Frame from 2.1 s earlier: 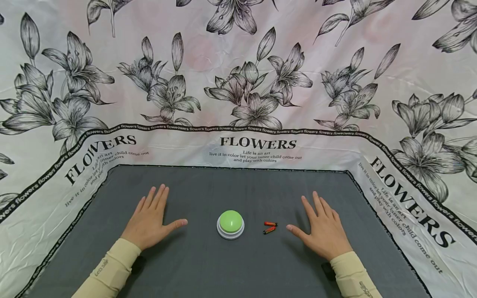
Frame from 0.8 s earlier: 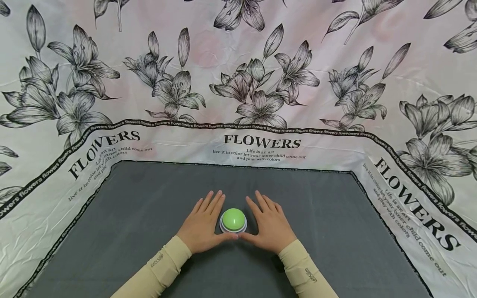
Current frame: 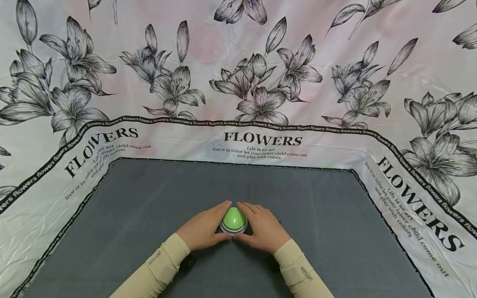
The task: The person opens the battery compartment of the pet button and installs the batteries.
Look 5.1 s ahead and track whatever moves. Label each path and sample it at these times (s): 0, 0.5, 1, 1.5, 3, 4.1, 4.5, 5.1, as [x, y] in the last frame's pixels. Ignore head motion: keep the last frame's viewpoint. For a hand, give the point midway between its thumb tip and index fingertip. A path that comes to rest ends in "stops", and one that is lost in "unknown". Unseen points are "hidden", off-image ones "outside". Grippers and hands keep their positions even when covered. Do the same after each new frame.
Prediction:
left hand: [235, 218] [236, 217] [236, 213] [240, 209] [234, 217] stops

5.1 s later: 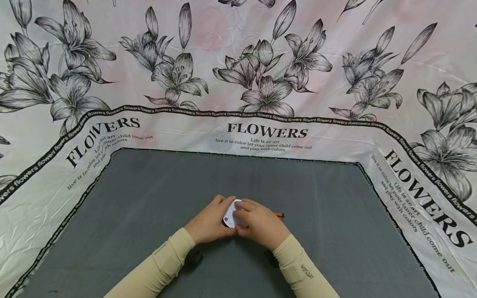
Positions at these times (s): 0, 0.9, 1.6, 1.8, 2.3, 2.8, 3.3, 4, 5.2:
white battery cover: [235, 218] [235, 217] [235, 216] [235, 215] [234, 213] [235, 212] [240, 212] [309, 225] hidden
right hand: [240, 220] [242, 223] [243, 223] [242, 223] [237, 219] [239, 216] [246, 214] [307, 226] [279, 213]

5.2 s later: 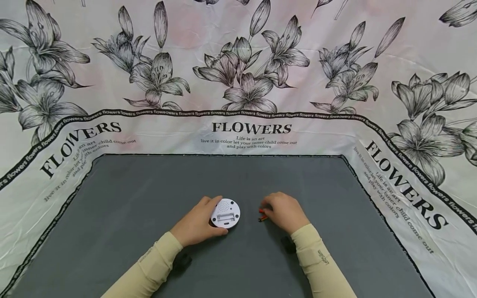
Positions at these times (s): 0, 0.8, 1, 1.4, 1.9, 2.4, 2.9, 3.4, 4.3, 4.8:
red and black battery: [264, 210] [240, 206] [226, 208] [219, 211] stops
right hand: [265, 209] [243, 208] [230, 210] [223, 213] [232, 211] [231, 212] [228, 213] [231, 211] [262, 217] [262, 216]

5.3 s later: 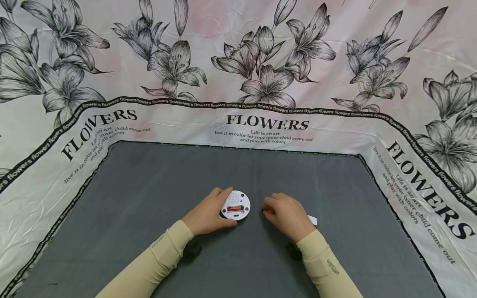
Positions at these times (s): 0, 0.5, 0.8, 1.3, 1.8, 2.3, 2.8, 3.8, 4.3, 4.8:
red and black battery: [267, 210] [232, 210] [233, 210] [235, 210] [234, 211] [236, 211] [236, 211] [235, 209] [238, 210] [239, 212]
right hand: [267, 211] [235, 210] [232, 211] [233, 210] [232, 210] [235, 211] [234, 212] [236, 206] [268, 202] [301, 210]

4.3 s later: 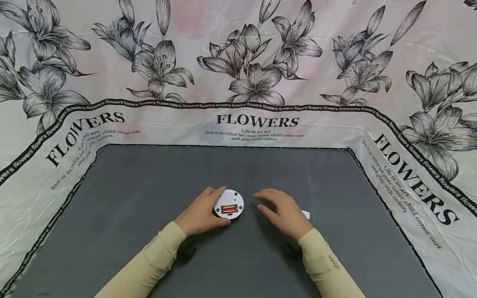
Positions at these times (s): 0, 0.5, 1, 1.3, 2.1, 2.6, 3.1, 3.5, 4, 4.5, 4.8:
white battery cover: [306, 214] [306, 214] [302, 214] [301, 214] [242, 205] [229, 207] stops
right hand: [259, 201] [292, 207] [303, 215] [302, 216] [241, 208] [232, 211] stops

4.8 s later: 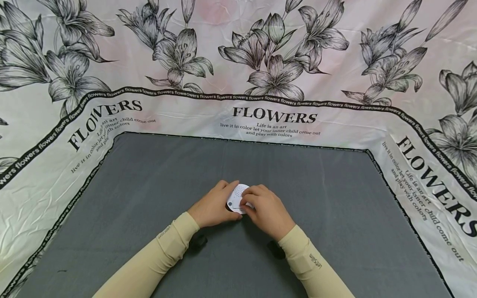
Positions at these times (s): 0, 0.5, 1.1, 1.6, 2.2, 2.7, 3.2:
right hand: [246, 206] [245, 207] [245, 207] [246, 207] [254, 187] [254, 184] [254, 198]

